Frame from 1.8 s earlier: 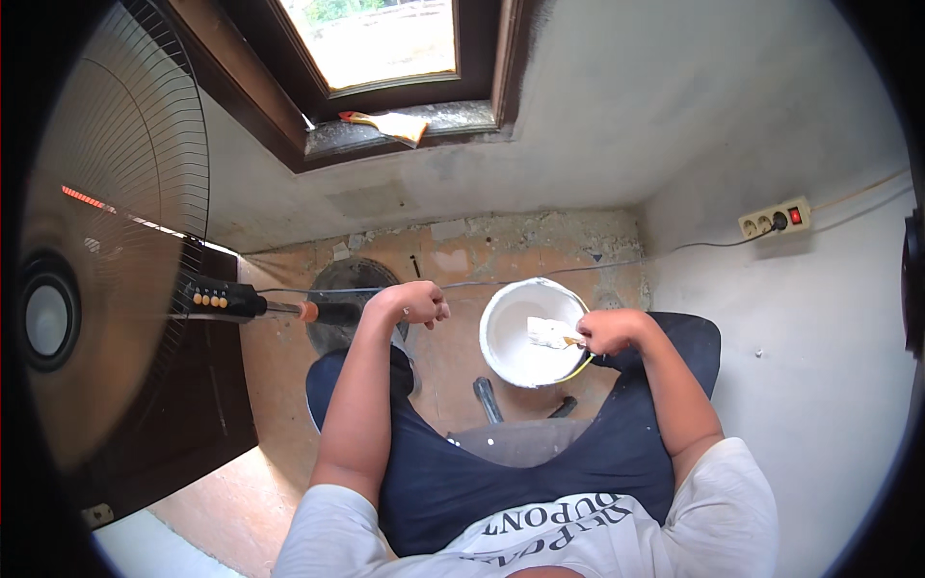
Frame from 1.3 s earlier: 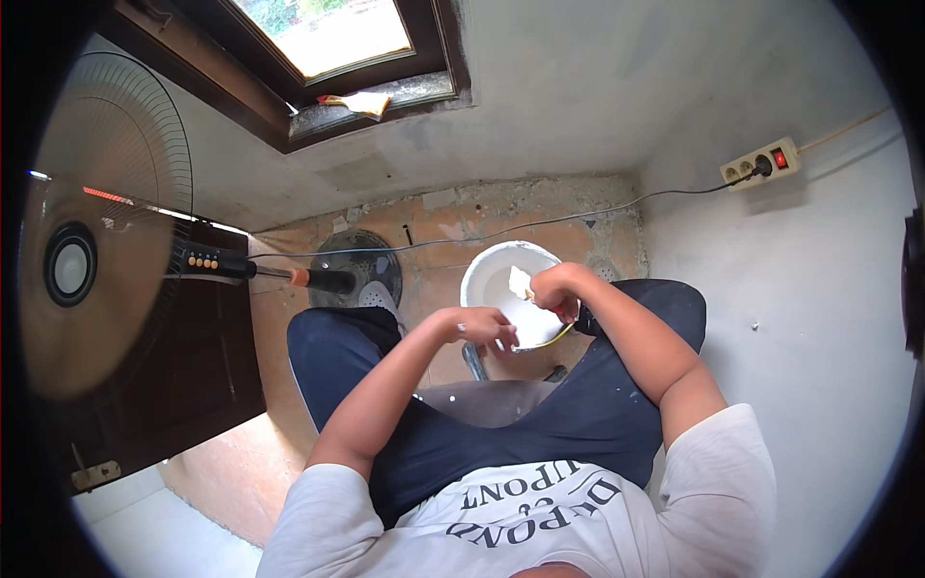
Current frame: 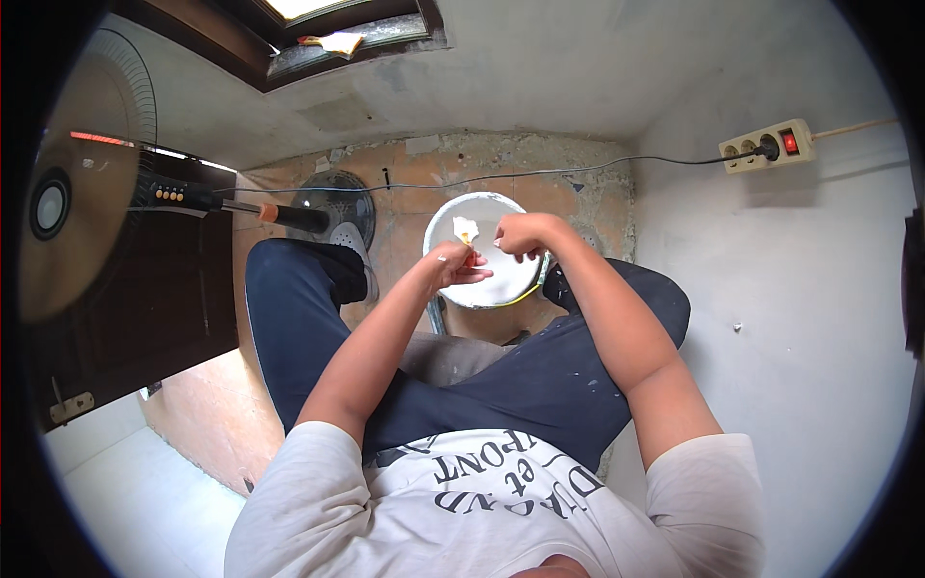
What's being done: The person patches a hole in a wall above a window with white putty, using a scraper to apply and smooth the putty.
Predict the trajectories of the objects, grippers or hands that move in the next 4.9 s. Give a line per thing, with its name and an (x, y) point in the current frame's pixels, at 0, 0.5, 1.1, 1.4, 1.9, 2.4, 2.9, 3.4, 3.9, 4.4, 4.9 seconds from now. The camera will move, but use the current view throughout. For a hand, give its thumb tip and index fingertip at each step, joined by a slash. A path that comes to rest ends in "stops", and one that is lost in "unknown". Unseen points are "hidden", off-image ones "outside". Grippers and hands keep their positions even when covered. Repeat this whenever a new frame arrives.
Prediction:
paint-coated brush with yellow and red handle: (467, 240) (461, 245) (476, 253) (475, 250) (452, 242) (439, 252) (443, 256) (446, 255) (441, 257) (440, 263) (448, 260)
left hand: (470, 250)/(478, 256) (457, 252)/(448, 261) (471, 261)/(462, 267) (477, 261)/(470, 268) (435, 259)/(432, 260) (423, 263)/(416, 262) (428, 270)/(423, 268) (428, 269)/(424, 269) (428, 270)/(423, 273) (435, 271)/(430, 274) (437, 273)/(432, 276)
right hand: (499, 246)/(506, 255) (510, 235)/(533, 245) (503, 232)/(526, 242) stops

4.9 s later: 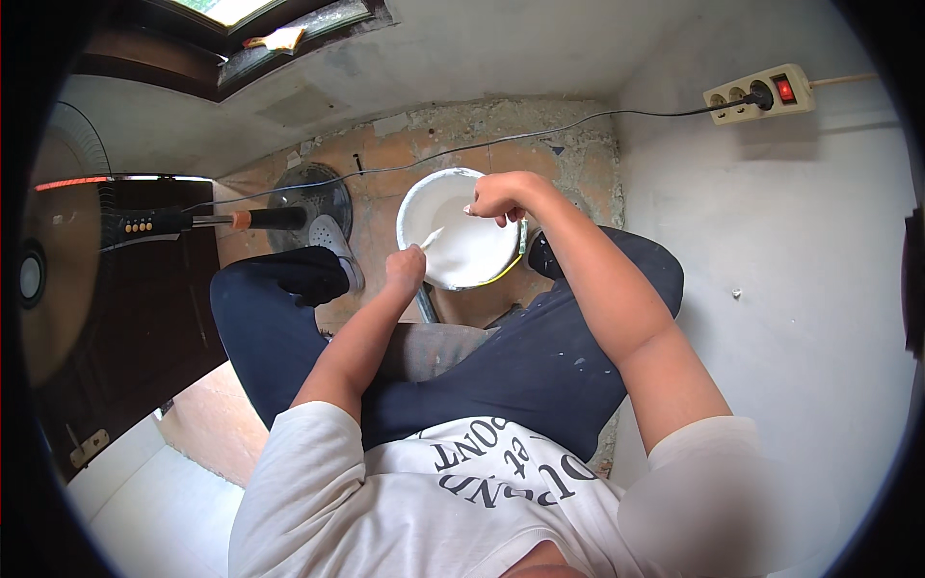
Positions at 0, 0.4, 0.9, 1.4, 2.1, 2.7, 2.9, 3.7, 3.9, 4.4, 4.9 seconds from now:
paint-coated brush with yellow and red handle: (426, 241) (419, 247) (424, 245) (429, 245) (450, 225) (482, 237) (487, 233) (417, 90) (418, 77) (445, 85) (455, 71)
left hand: (416, 256)/(412, 259) (414, 258)/(410, 259) (416, 261)/(412, 262) (431, 263)/(435, 266) (465, 234)/(474, 236) (419, 234)/(419, 245) (347, 206)/(352, 211) (369, 186)/(381, 158) (368, 187)/(379, 160) (366, 182)/(377, 164) (365, 179)/(373, 164)
right hand: (473, 212)/(496, 218) (472, 212)/(495, 218) (472, 209)/(496, 217) (476, 211)/(495, 216) (460, 235)/(464, 245) (499, 238)/(500, 245) (500, 231)/(510, 240) (416, 104)/(414, 111) (421, 78)/(415, 97) (444, 83)/(436, 94) (453, 75)/(457, 93)

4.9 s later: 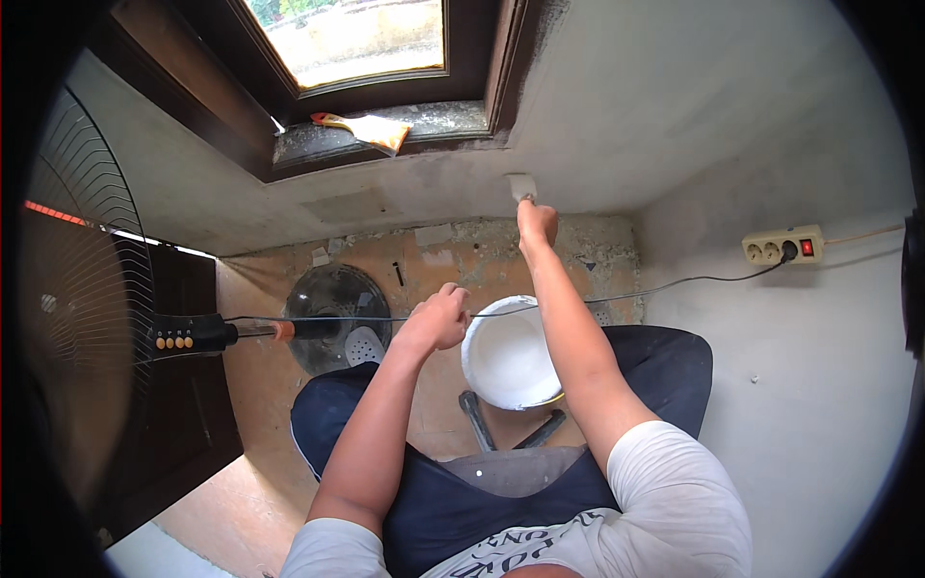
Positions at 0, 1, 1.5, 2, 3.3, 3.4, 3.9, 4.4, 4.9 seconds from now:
paint-coated brush with yellow and red handle: (526, 197) (506, 225) (506, 191) (526, 186) (532, 190) (528, 197) (511, 228) (515, 190) (483, 195)
right hand: (526, 201)/(525, 218) (504, 228)/(503, 239) (512, 194)/(511, 214) (524, 191)/(517, 202) (535, 181)/(526, 200) (528, 192)/(521, 208) (505, 216)/(508, 230) (516, 186)/(510, 207) (482, 191)/(473, 212)

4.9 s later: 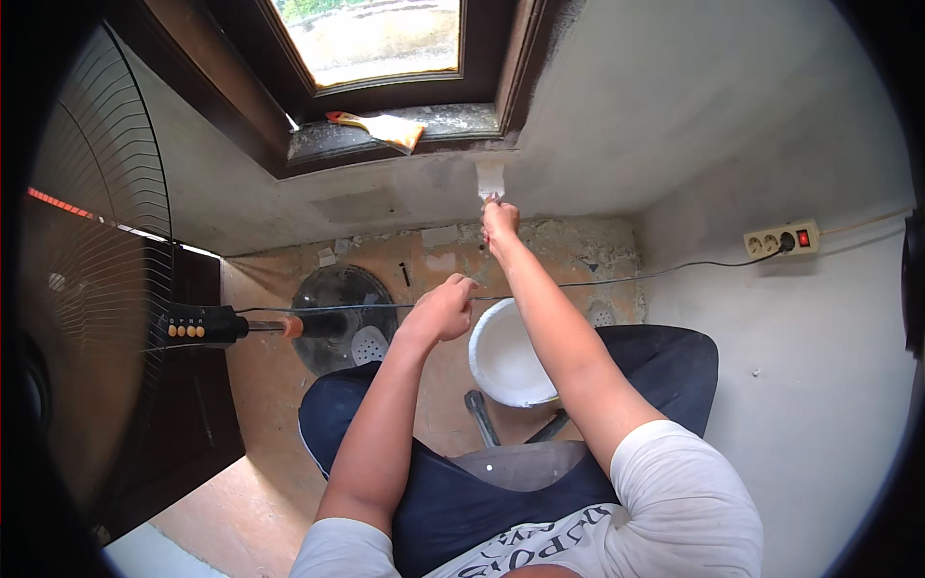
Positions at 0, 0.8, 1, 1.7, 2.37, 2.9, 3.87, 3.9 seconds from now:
paint-coated brush with yellow and red handle: (491, 195) (513, 186) (518, 194) (456, 208) (449, 199) (452, 204) (458, 194) (458, 194)
left hand: (467, 305)/(474, 288) (466, 298)/(471, 283) (465, 298)/(471, 283) (455, 315)/(447, 315) (456, 314)/(443, 320) stops
right hand: (490, 192)/(482, 212) (514, 184)/(507, 199) (515, 200)/(509, 211) (449, 207)/(450, 224) (446, 198)/(444, 216) (452, 203)/(444, 216) (453, 197)/(447, 204) (453, 200)/(447, 204)

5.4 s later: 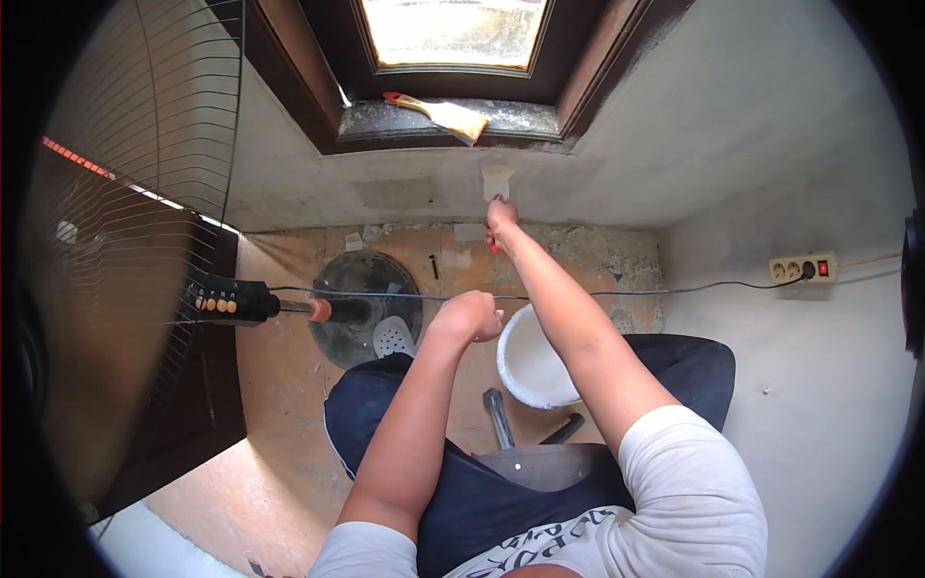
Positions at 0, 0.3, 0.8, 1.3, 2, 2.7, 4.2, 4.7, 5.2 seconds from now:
paint-coated brush with yellow and red handle: (497, 197) (487, 214) (485, 229) (480, 206) (589, 321) (579, 342) (552, 342) (545, 351) (541, 352)
left hand: (497, 315)/(480, 322) (497, 318)/(482, 323) (503, 326)/(491, 322) (493, 314)/(477, 321) (475, 317)/(463, 317) (533, 366)/(521, 369) (549, 354)/(549, 367) (538, 360)/(534, 371) (538, 358)/(533, 368)
right hand: (497, 195)/(488, 213) (486, 211)/(480, 225) (479, 231)/(478, 235) (477, 199)/(472, 216) (595, 331)/(599, 345) (592, 349)/(594, 355) (584, 343)/(593, 354) (590, 340)/(596, 347) (589, 339)/(599, 347)

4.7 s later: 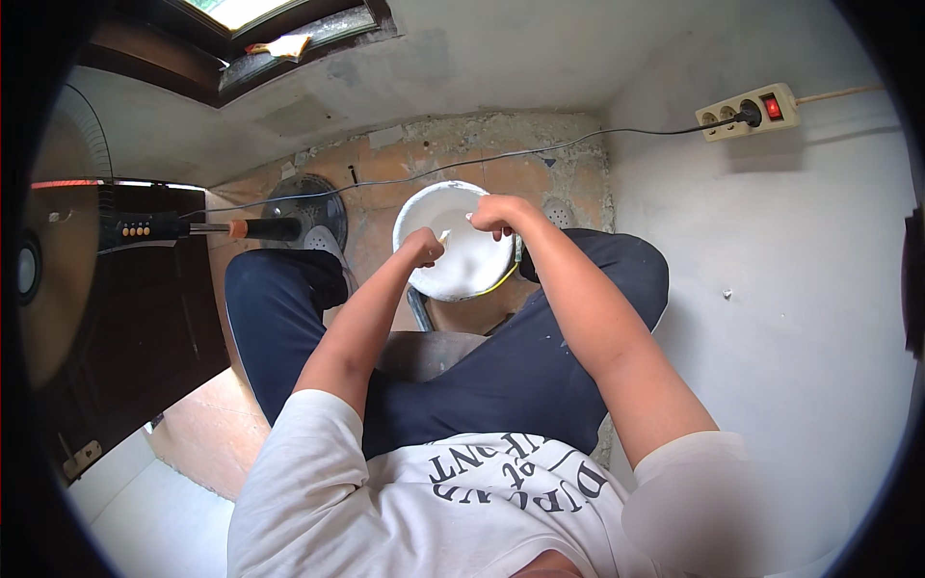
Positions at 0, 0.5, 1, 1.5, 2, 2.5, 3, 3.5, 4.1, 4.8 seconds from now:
paint-coated brush with yellow and red handle: (441, 238) (446, 242) (452, 247) (447, 249) (445, 261) (455, 256) (472, 272) (458, 257) (470, 258) (466, 256)
left hand: (433, 248)/(431, 260) (444, 249)/(438, 259) (448, 254)/(445, 262) (442, 262)/(437, 270) (437, 266)/(431, 275) (450, 277)/(450, 287) (465, 296)/(463, 301) (468, 292)/(468, 295) (478, 283)/(479, 284) (484, 288)/(485, 289)

